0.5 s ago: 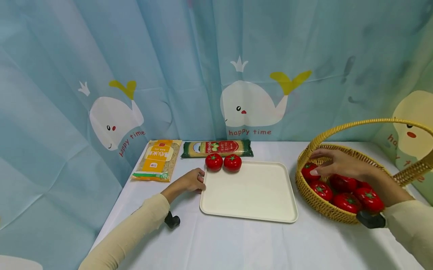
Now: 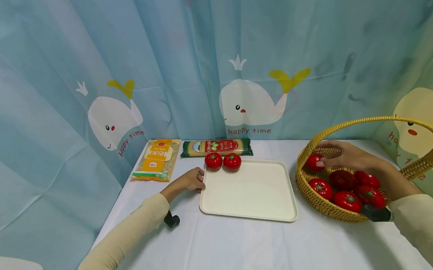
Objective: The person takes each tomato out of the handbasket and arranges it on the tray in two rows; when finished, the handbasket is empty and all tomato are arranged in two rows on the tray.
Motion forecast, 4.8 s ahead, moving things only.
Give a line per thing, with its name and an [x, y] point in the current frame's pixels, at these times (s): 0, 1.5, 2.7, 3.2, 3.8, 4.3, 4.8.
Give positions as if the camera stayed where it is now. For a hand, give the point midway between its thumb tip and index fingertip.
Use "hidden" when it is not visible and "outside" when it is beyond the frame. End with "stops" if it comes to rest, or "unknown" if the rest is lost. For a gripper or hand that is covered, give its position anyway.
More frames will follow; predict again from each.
red tomato: [314, 163] [312, 162] [319, 161] [326, 159] [333, 164] [335, 174] [333, 186]
right hand: [326, 155] [319, 159] [323, 159] [333, 158] [342, 162] [341, 174] [340, 185]

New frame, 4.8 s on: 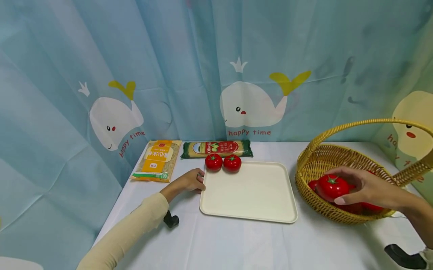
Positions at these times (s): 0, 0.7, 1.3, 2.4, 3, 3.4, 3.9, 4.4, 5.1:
red tomato: [332, 187] [319, 190] [303, 186] [262, 173] [259, 168] [256, 166] [254, 165] stops
right hand: [340, 186] [324, 188] [309, 184] [268, 170] [265, 165] [263, 163] [261, 162] stops

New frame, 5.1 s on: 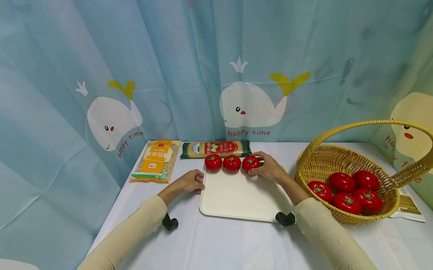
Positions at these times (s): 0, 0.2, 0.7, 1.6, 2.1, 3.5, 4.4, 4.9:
red tomato: [365, 181] [365, 181] [365, 181] [365, 181] [365, 181] [362, 177] [336, 166] [339, 167]
right hand: [259, 163] [258, 164] [259, 163] [266, 164] [288, 174] [362, 167] [349, 158] [352, 159]

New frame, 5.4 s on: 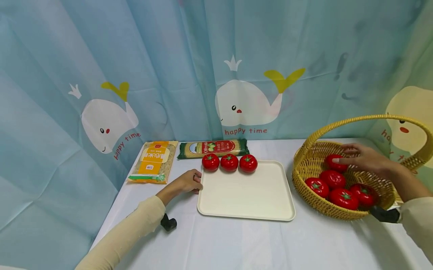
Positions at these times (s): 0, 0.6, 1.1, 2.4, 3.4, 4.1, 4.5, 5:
red tomato: [336, 164] [336, 163] [333, 163] [333, 160] [335, 158] [333, 160] [332, 162] [329, 170]
right hand: [347, 154] [346, 152] [337, 157] [335, 158] [339, 155] [337, 159] [338, 158] [333, 165]

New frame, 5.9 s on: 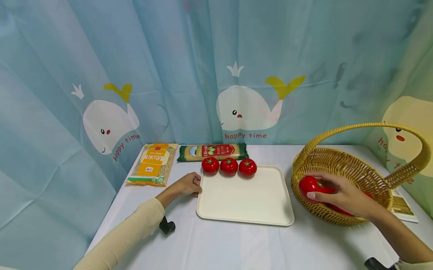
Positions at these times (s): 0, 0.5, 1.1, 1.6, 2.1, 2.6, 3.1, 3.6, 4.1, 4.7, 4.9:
red tomato: [312, 188] [291, 189] [277, 181] [270, 177] [269, 174] [268, 171] stops
right hand: [315, 185] [294, 185] [282, 177] [275, 173] [274, 170] [276, 168] [276, 165] stops

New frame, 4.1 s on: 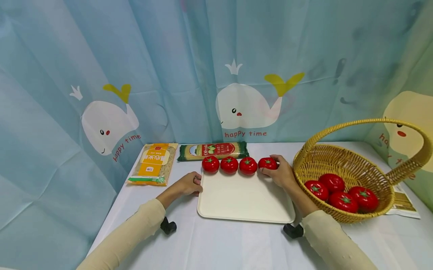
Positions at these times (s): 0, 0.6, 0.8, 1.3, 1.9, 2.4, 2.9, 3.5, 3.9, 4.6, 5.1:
red tomato: [332, 184] [332, 184] [332, 184] [332, 184] [332, 184] [332, 184] [332, 184] [331, 182] [329, 180] [327, 175] [327, 174]
right hand: [275, 162] [276, 162] [276, 162] [277, 162] [277, 168] [276, 183] [310, 188] [335, 178] [332, 174] [339, 164] [337, 163]

